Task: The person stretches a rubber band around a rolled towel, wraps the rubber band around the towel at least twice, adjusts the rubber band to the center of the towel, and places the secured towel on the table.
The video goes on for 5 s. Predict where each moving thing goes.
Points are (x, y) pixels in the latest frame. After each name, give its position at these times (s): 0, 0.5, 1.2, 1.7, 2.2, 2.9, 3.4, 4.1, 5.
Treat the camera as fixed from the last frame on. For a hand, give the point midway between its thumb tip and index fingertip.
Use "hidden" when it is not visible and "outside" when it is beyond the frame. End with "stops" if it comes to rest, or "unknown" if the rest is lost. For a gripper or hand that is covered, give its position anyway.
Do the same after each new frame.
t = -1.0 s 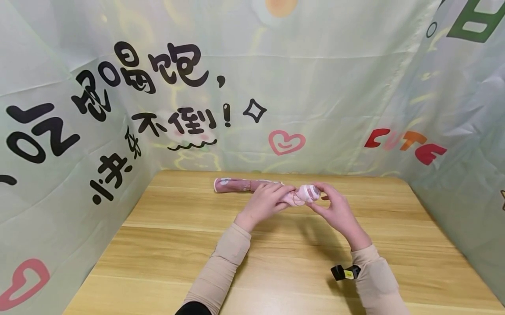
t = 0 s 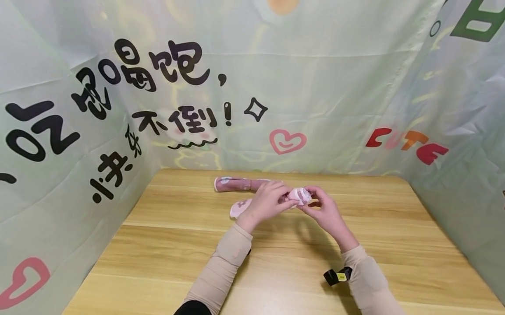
light pink rolled towel: (278, 201) (281, 201) (297, 199) (309, 193) (310, 197) (312, 205) stops
thin tan rubber band: (290, 197) (290, 186) (295, 186) (299, 187) (299, 193) (300, 199) stops
left hand: (300, 199) (296, 186) (289, 179) (292, 182) (294, 190) (293, 195) stops
right hand: (305, 198) (305, 198) (304, 196) (318, 195) (319, 198) (307, 199) stops

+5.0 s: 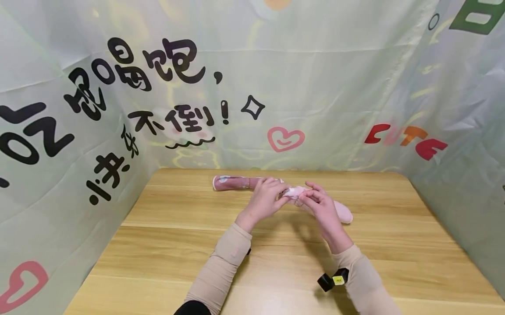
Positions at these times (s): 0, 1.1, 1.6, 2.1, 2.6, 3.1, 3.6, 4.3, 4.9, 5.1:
light pink rolled towel: (312, 201) (316, 203) (323, 206) (313, 200) (309, 200) (311, 204) (306, 205) (302, 205) (300, 209) (299, 211)
thin tan rubber band: (299, 197) (306, 197) (313, 204) (307, 198) (304, 197) (303, 199) (298, 201) (294, 202) (289, 204) (289, 205)
left hand: (295, 193) (300, 198) (307, 207) (297, 195) (294, 192) (297, 198) (294, 198) (292, 199) (288, 202) (288, 203)
right hand: (305, 197) (314, 198) (324, 203) (315, 200) (311, 201) (312, 203) (307, 204) (300, 203) (295, 209) (295, 211)

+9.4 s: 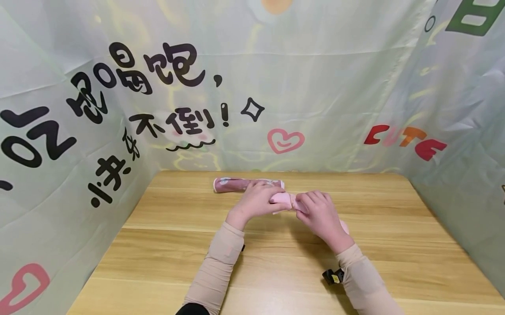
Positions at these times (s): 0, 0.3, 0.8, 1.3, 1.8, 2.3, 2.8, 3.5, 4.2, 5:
light pink rolled towel: (298, 204) (298, 206) (297, 210) (298, 213) (297, 215) (298, 216) (299, 215) (301, 208) (299, 212) (300, 218)
thin tan rubber band: (291, 201) (291, 203) (289, 205) (292, 206) (292, 211) (293, 211) (294, 209) (297, 205) (291, 209) (298, 215)

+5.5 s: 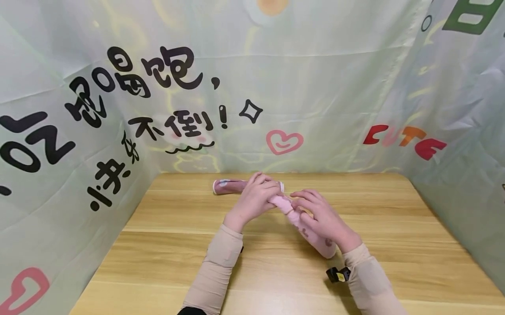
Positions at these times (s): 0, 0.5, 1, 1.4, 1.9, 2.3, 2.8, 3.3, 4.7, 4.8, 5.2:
light pink rolled towel: (295, 217) (296, 216) (295, 218) (293, 218) (296, 212) (295, 211) (298, 206) (300, 203) (295, 209) stops
thin tan rubber band: (290, 212) (291, 212) (291, 213) (288, 213) (292, 208) (291, 207) (294, 204) (296, 200) (290, 207) stops

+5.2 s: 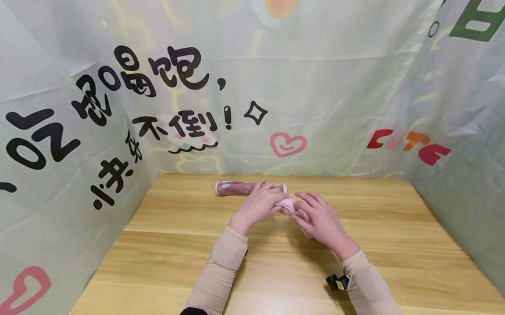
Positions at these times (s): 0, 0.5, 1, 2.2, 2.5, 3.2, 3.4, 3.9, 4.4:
right hand: (298, 215) (301, 222) (304, 215) (308, 205) (308, 207) (318, 209) (312, 209) (300, 215) (303, 219)

